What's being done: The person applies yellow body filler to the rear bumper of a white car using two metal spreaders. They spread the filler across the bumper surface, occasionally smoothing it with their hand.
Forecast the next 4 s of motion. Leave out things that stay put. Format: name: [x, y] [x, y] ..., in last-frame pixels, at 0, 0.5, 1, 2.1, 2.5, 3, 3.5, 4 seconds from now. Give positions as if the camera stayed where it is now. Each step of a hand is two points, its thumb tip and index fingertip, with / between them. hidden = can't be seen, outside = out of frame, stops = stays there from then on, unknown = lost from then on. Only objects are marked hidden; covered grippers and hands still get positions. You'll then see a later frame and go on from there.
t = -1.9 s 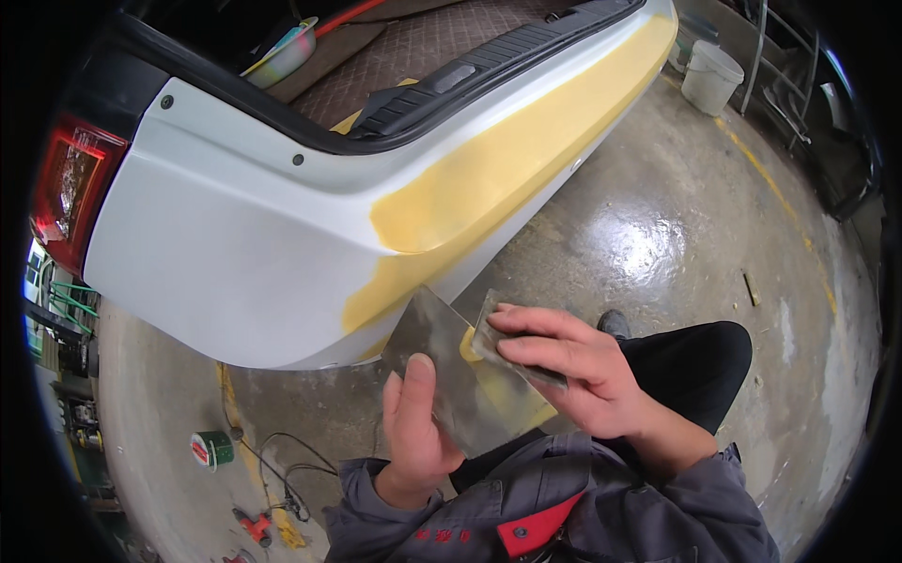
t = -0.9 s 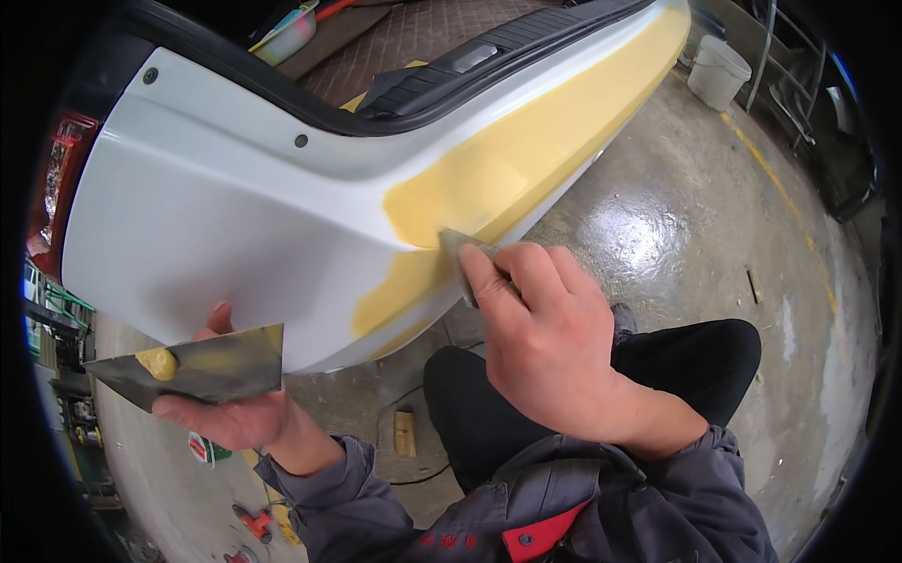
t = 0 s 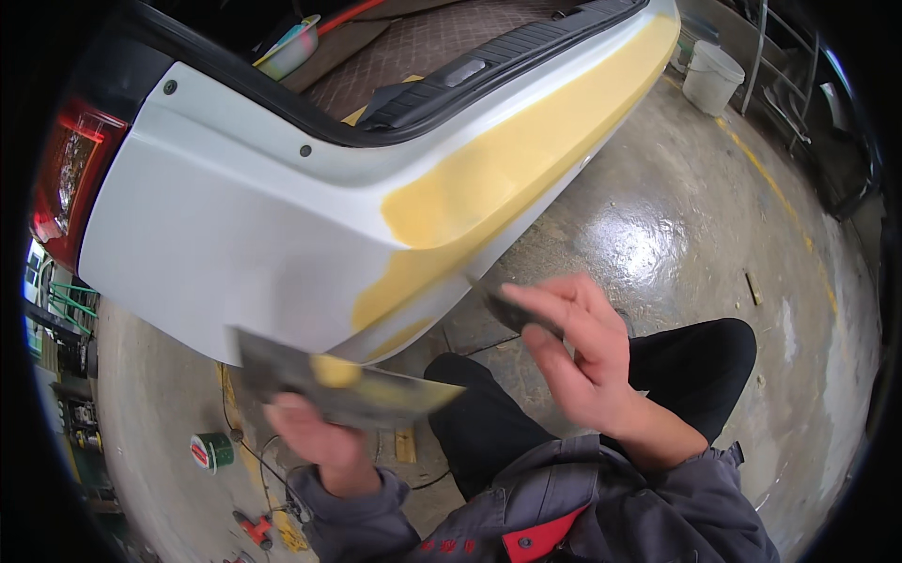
metal spreader with yellow filler blob: [335, 387] [433, 371] [686, 332] [622, 245] [563, 264] [517, 327] [526, 342] [524, 343]
plain metal spreader: [510, 310] [581, 332] [561, 361] [645, 245] [624, 216] [613, 213] [571, 196] [560, 193]
left hand: [270, 400]/[303, 343] [410, 402]/[406, 351] [546, 379]/[544, 339] [609, 254]/[608, 244] [566, 276]/[550, 257] [509, 345]/[503, 311] [497, 354]/[486, 328] [495, 355]/[488, 329]
right hand: [540, 332]/[513, 298] [600, 325]/[584, 309] [690, 351]/[693, 316] [649, 224]/[629, 222] [633, 253]/[624, 232] [622, 241]/[607, 226] [571, 225]/[552, 210] [561, 223]/[540, 204]

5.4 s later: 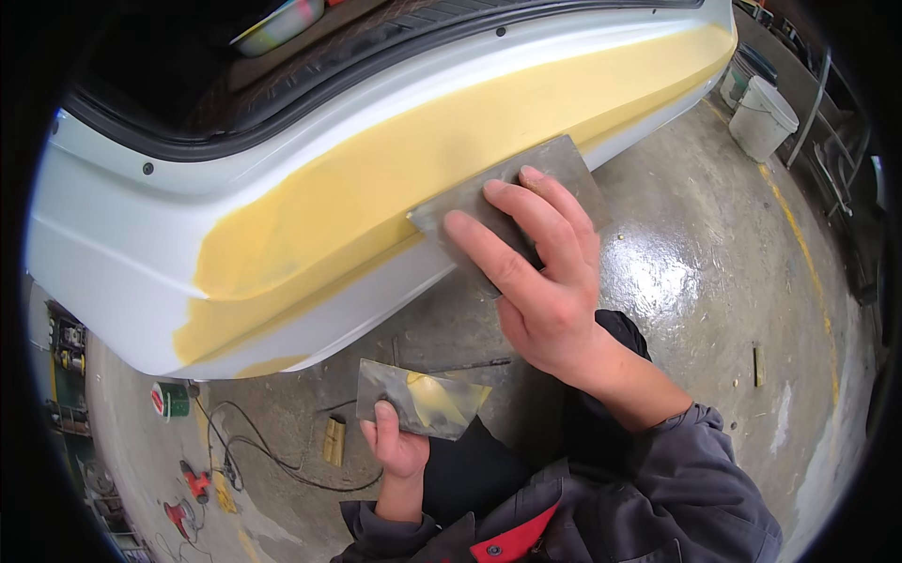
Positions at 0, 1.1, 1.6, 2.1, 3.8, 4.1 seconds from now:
metal spreader with yellow filler blob: [420, 400] [420, 396] [421, 397] [421, 395] [422, 395] [450, 392]
plain metal spreader: [507, 211] [501, 212] [542, 208] [541, 188] [490, 241] [505, 352]
left hand: [379, 405]/[381, 371] [380, 401]/[381, 366] [381, 401]/[384, 368] [383, 397]/[383, 364] [382, 399]/[384, 364] [394, 383]/[425, 348]
right hand: [499, 251]/[461, 221] [498, 261]/[455, 223] [524, 249]/[501, 217] [528, 228]/[504, 201] [481, 285]/[442, 254] [528, 393]/[487, 362]

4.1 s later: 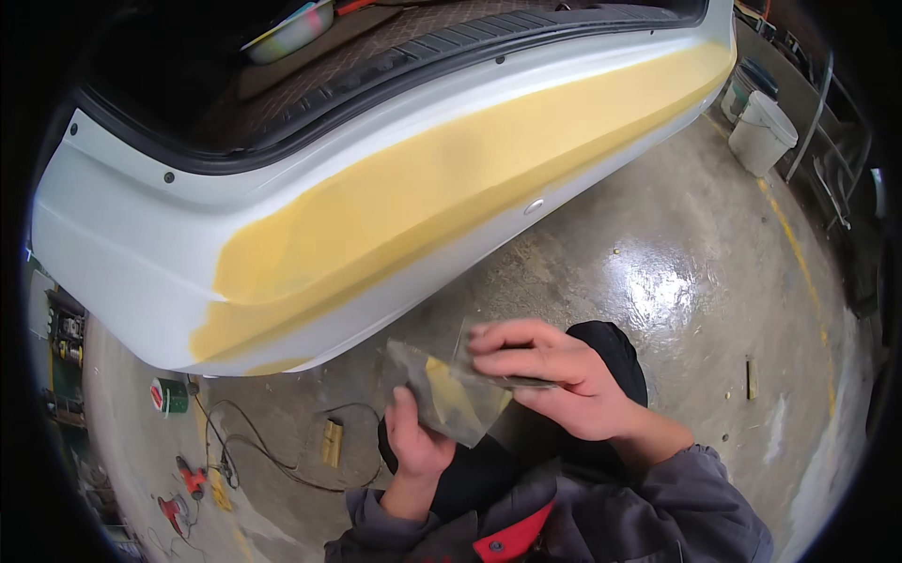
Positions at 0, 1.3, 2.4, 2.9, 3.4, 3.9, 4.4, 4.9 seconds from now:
metal spreader with yellow filler blob: [445, 394] [444, 450] [448, 421] [433, 433] [510, 421] [441, 420] [422, 424] [422, 428]
plain metal spreader: [496, 358] [491, 311] [550, 343] [502, 277] [551, 361] [565, 313] [505, 247] [486, 234]
left hand: [394, 383]/[424, 353] [381, 423]/[409, 383] [379, 376]/[435, 354] [359, 392]/[412, 375] [420, 362]/[475, 349] [392, 400]/[421, 387] [383, 405]/[411, 392] [379, 410]/[405, 394]
right hand: [517, 396]/[479, 366] [493, 254]/[538, 289] [553, 287]/[538, 299] [515, 223]/[534, 254] [551, 304]/[526, 306] [582, 314]/[560, 287] [487, 292]/[468, 274] [477, 274]/[445, 256]

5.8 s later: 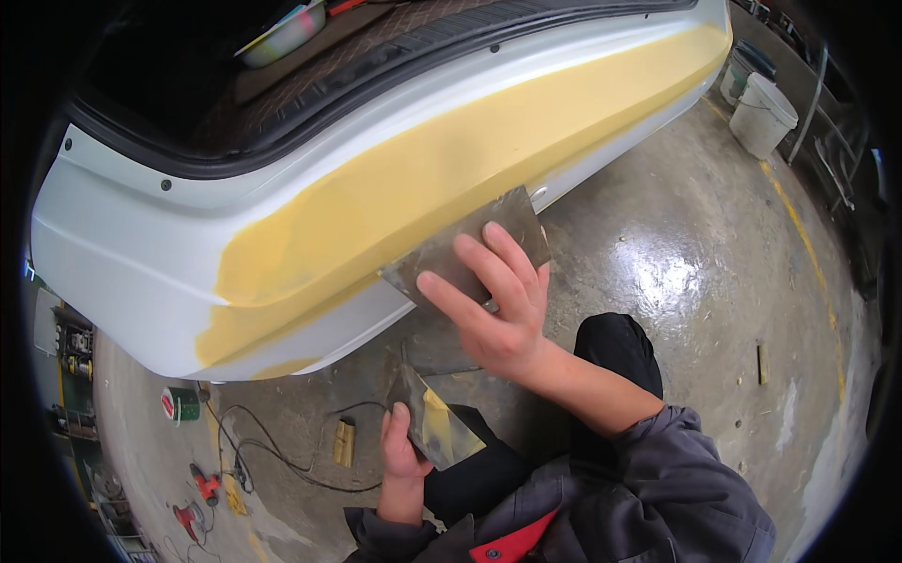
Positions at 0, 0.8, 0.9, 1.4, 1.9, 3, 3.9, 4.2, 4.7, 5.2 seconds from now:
metal spreader with yellow filler blob: [434, 421] [437, 416] [438, 416] [490, 375] [608, 290] [821, 235] [717, 152] [718, 145] [649, 240] [645, 261]
plain metal spreader: [469, 258] [517, 210] [522, 221] [553, 348] [684, 272] [817, 238] [777, 160] [751, 158] [715, 108] [704, 91]
left hand: [393, 406]/[416, 385] [396, 401]/[421, 383] [400, 401]/[423, 382] [423, 370]/[446, 335] [602, 321]/[558, 265] [801, 183]/[819, 209] [715, 154]/[719, 162] [720, 150]/[715, 146] [639, 248]/[621, 226] [629, 257]/[627, 254]
right hand: [462, 299]/[431, 281] [519, 251]/[484, 230] [527, 262]/[490, 242] [576, 371]/[545, 355] [701, 267]/[683, 258] [825, 240]/[819, 219] [782, 185]/[778, 152] [752, 186]/[749, 159] [718, 126]/[714, 108] [705, 110]/[701, 93]

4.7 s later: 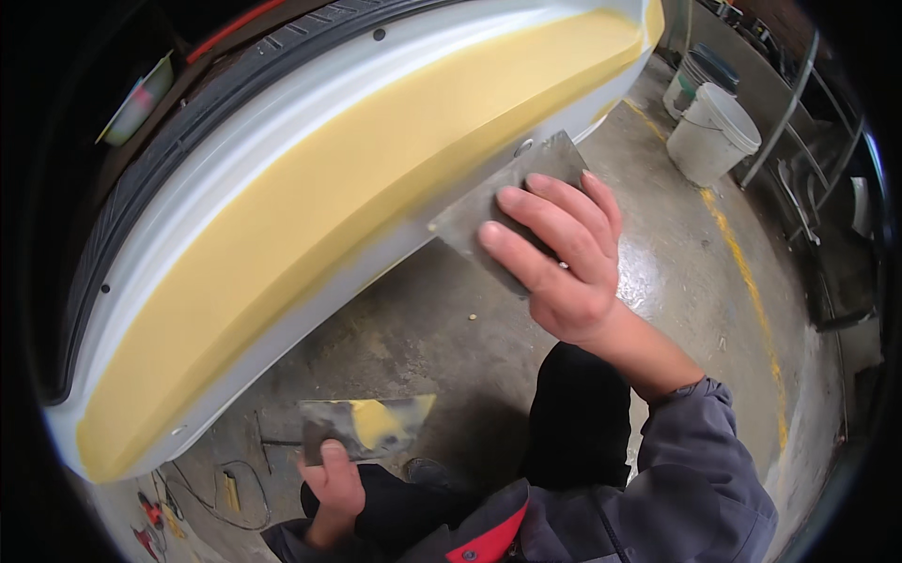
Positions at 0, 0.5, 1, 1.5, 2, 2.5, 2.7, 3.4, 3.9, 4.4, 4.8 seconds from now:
metal spreader with yellow filler blob: [364, 426] [402, 417] [406, 420] [407, 419] [405, 413] [407, 407] [402, 408] [402, 405] [401, 404] stops
plain metal spreader: [510, 211] [480, 179] [469, 225] [446, 210] [435, 209] [455, 242] [498, 185] [488, 196] [477, 179] [516, 185] [518, 158]
left hand: [327, 450]/[322, 409] [367, 420]/[377, 408] [373, 426]/[376, 403] [373, 420]/[385, 410] [373, 413]/[385, 406] [374, 408]/[386, 402] [369, 408]/[382, 400] [373, 405]/[384, 398] [372, 402]/[383, 395] stops
right hand: [518, 247]/[492, 223] [478, 222]/[450, 198] [464, 267]/[435, 248] [439, 257]/[410, 239] [426, 260]/[396, 236] [452, 275]/[428, 258] [495, 231]/[462, 206] [482, 236]/[458, 217] [474, 224]/[444, 201] [518, 224]/[483, 199] [527, 197]/[488, 173]

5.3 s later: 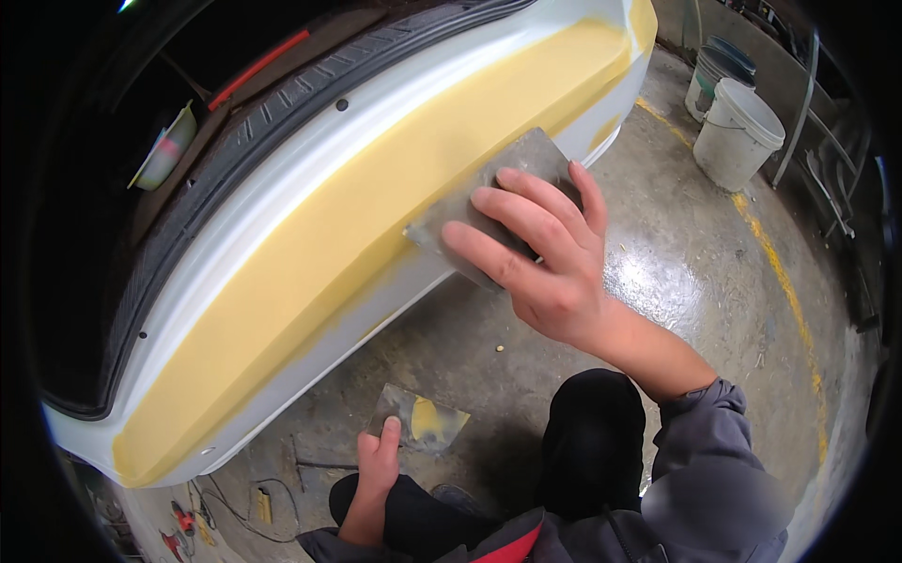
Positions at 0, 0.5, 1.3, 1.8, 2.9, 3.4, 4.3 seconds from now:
metal spreader with yellow filler blob: [419, 421] [420, 423] [424, 417] [503, 392] [324, 434] [282, 452] [435, 323]
plain metal spreader: [493, 207] [493, 214] [491, 221] [539, 350] [569, 202] [459, 295] [579, 314]
left hand: [391, 419]/[402, 416] [391, 422]/[403, 422] [394, 418]/[405, 406] [441, 337]/[497, 321] [221, 412]/[240, 366] [205, 429]/[210, 391] [399, 360]/[375, 294]
right hand: [503, 249]/[463, 231] [494, 254]/[460, 240] [493, 263]/[455, 247] [562, 368]/[532, 349] [587, 153]/[573, 167] [468, 238]/[454, 250] [600, 295]/[579, 267]

